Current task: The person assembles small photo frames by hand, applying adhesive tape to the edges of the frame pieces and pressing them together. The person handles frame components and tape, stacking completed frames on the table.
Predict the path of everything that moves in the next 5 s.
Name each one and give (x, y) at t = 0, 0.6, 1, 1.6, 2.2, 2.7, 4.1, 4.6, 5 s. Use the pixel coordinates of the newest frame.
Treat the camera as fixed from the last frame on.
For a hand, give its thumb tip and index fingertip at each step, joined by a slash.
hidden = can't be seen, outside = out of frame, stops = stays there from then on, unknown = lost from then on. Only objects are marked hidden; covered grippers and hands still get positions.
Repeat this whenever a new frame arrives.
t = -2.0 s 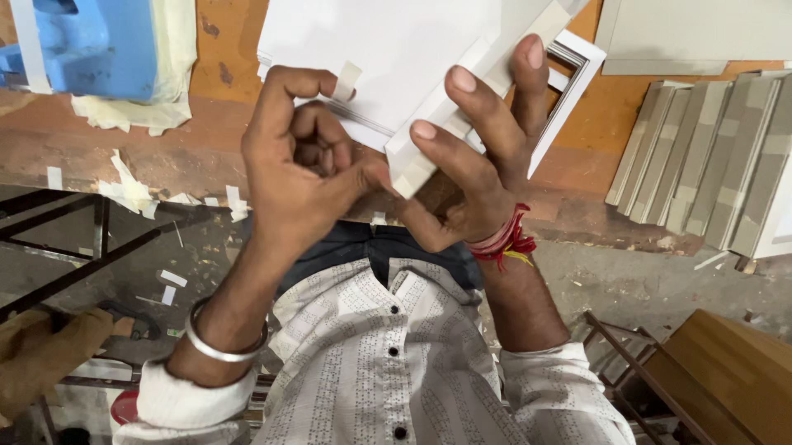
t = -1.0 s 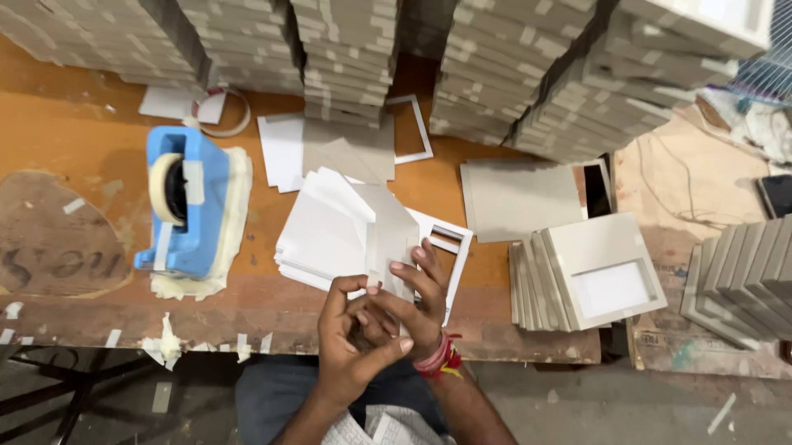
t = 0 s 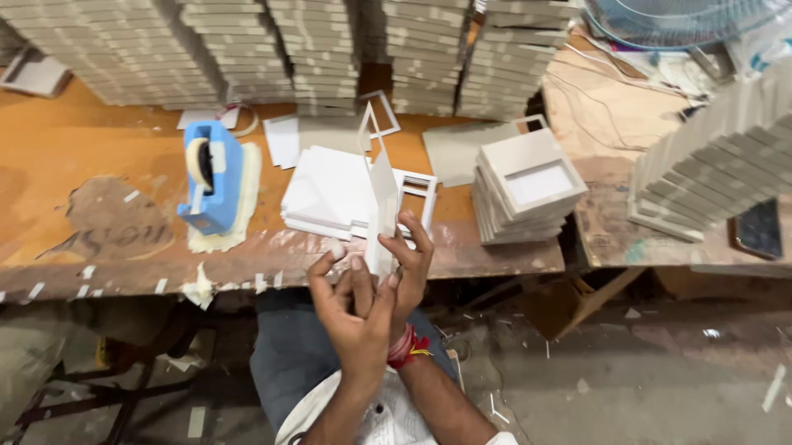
grey cardboard photo frame with window: (381, 198) (398, 170) (403, 167) (314, 185) (352, 214) (315, 216) (347, 175) (332, 177) (333, 179)
small strip of masking tape: (337, 250) (325, 229) (311, 201) (290, 156) (261, 176) (238, 191) (334, 172) hidden hidden
left hand: (390, 280)/(342, 256) (357, 253)/(318, 222) (369, 243)/(359, 201) (345, 214)/(296, 154) (342, 256)/(345, 214) (280, 196)/(244, 188) (319, 206)/(322, 171) (329, 227)/(325, 192) (324, 220)/(325, 182)
right hand: (363, 262)/(385, 241) (356, 293)/(353, 243) (398, 203)/(406, 192) (330, 226)/(348, 194) (373, 192)/(376, 164) (343, 218)/(339, 214) (367, 183)/(393, 148) (345, 214)/(341, 199) (350, 220)/(344, 208)

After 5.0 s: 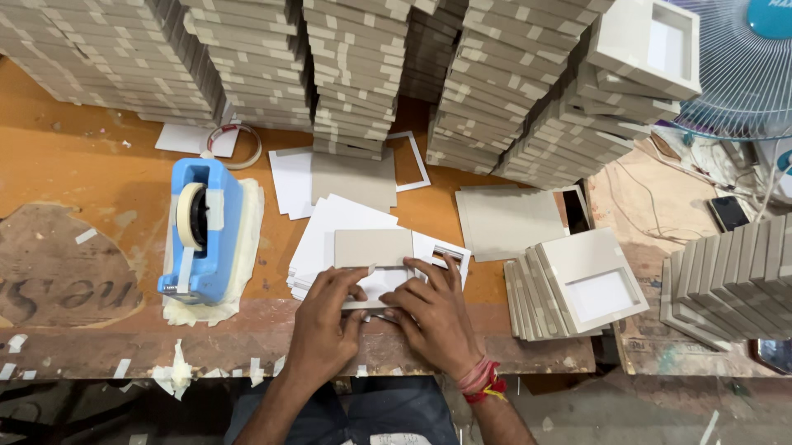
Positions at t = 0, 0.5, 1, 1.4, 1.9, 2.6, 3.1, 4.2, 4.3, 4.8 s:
grey cardboard photo frame with window: (374, 266) (375, 278) (371, 275) (368, 281) (367, 294) (398, 321) (364, 290) (372, 265) (369, 262) (376, 281)
thin, nearly empty tape roll: (233, 146) (233, 146) (233, 146) (233, 146) (219, 158) hidden hidden hidden hidden hidden
small strip of masking tape: hidden hidden (356, 293) hidden hidden hidden hidden (332, 279) (315, 262) hidden
left hand: (361, 315)/(368, 274) (359, 320)/(355, 289) (357, 313)/(352, 292) (355, 304)/(348, 294) (273, 177)/(268, 137) (132, 168)/(128, 122) (230, 51)/(204, 10) (386, 316)/(390, 287) (381, 311)/(383, 279) (361, 330)/(367, 308)
right hand: (391, 314)/(386, 301) (388, 332)/(392, 283) (384, 330)/(390, 288) (379, 337)/(389, 296) (378, 343)/(390, 306) (386, 337)/(397, 304) (370, 330)/(382, 294) (381, 325)/(388, 295) (383, 318)/(384, 297) (382, 330)/(388, 266)

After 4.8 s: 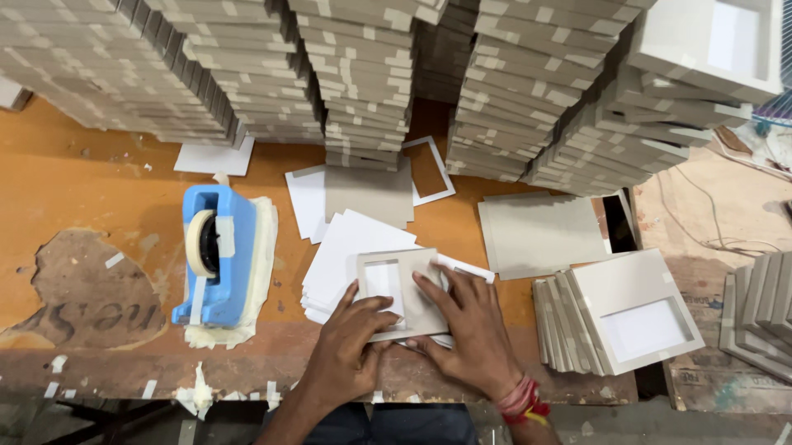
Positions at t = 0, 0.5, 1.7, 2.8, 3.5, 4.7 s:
grey cardboard photo frame with window: (402, 293) (393, 280) (393, 292) (447, 302) (404, 296) (382, 283)
left hand: (387, 343)/(393, 322) (368, 320)/(347, 297) (364, 327)/(340, 310) (413, 246)/(391, 187) (379, 330)/(391, 301) (350, 315)/(341, 294)
right hand: (409, 343)/(414, 277) (396, 333)/(403, 280) (400, 338)/(405, 294) (449, 350)/(463, 308) (411, 341)/(412, 291) (399, 338)/(393, 284)

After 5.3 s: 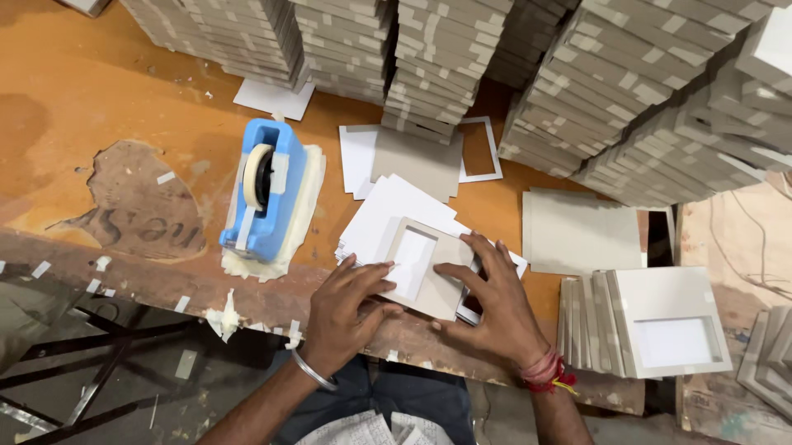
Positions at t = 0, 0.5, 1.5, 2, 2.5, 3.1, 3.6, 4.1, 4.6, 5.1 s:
grey cardboard photo frame with window: (427, 268) (426, 279) (429, 278) (432, 276) (445, 275) (446, 283) (437, 290) (430, 296) (425, 290) (414, 295)
small strip of masking tape: hidden hidden (319, 253) hidden hidden (373, 316) (317, 358) (336, 280) hidden hidden
left hand: (397, 312)/(390, 270) (394, 313)/(391, 274) (315, 300)/(325, 261) outside unknown
right hand: (437, 327)/(441, 271) (437, 334)/(438, 278) (444, 328)/(446, 280) (442, 324)/(449, 277) (450, 330)/(468, 274) (443, 343)/(461, 289) (435, 340)/(466, 273) (440, 345)/(471, 273) (432, 347)/(443, 290) (420, 342)/(424, 298)

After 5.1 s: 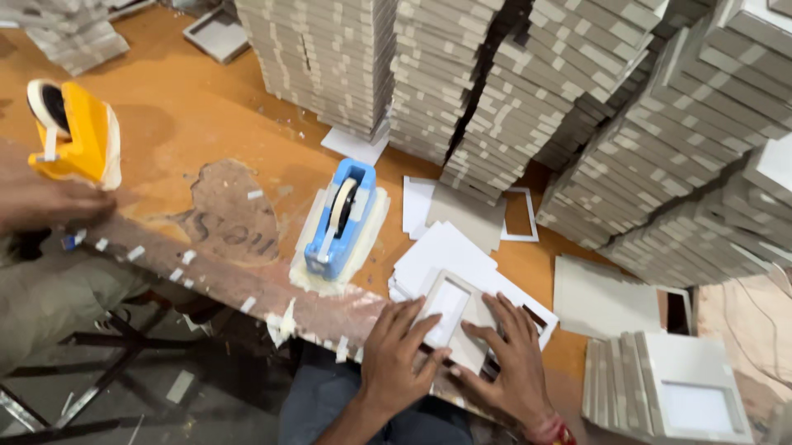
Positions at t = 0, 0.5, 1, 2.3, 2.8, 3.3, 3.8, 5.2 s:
grey cardboard photo frame with window: (455, 321) (459, 314) (460, 307) (463, 307) (449, 346) (440, 356) (482, 281) (473, 307)
small strip of masking tape: hidden hidden (420, 312) hidden (465, 400) (450, 320) (486, 253) (475, 279)
left hand: (440, 353)/(429, 322) (428, 340)/(425, 324) (430, 333)/(423, 312) (448, 343)/(440, 344) (463, 400)/(442, 383) (405, 323)/(398, 303) (423, 350)/(422, 353) (294, 236)/(288, 232)
right hand: (454, 369)/(464, 326) (459, 361)/(469, 308) (460, 355)/(472, 307) (460, 359)/(475, 306) (473, 423)/(468, 352) (471, 418)/(464, 367) (467, 336)/(483, 306) (464, 348)/(470, 341)

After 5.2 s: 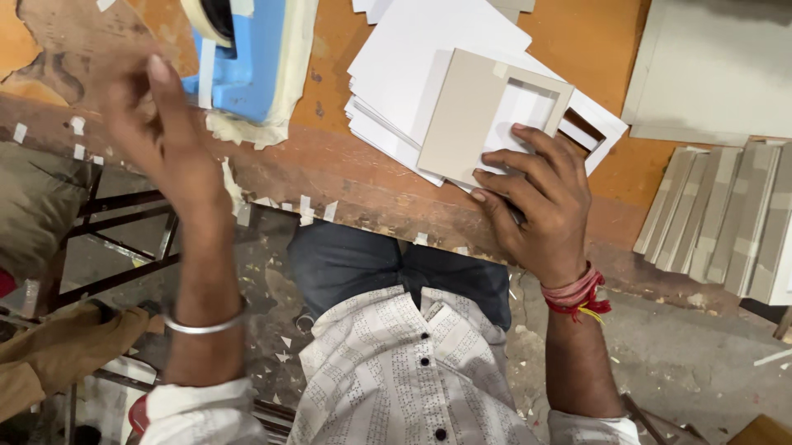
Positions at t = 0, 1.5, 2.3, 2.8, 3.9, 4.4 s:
grey cardboard photo frame with window: (493, 124) (495, 118) (497, 114) (495, 121) (503, 128) (495, 158)
small strip of masking tape: (500, 70) (506, 55) (507, 56) (502, 67) (514, 71) (489, 113)
small strip of masking tape: hidden (197, 84) (442, 175) (454, 174) (454, 178) (451, 192)
left hand: (159, 70)/(154, 60) (175, 100)/(162, 123) (446, 190)/(445, 153) (444, 169)/(417, 120) (446, 185)/(433, 126) (445, 202)/(435, 151)
right hand: (474, 187)/(483, 179) (479, 189)/(484, 172) (480, 184)/(487, 171) (484, 184)/(489, 173) (479, 202)/(458, 164) (490, 210)/(473, 184)

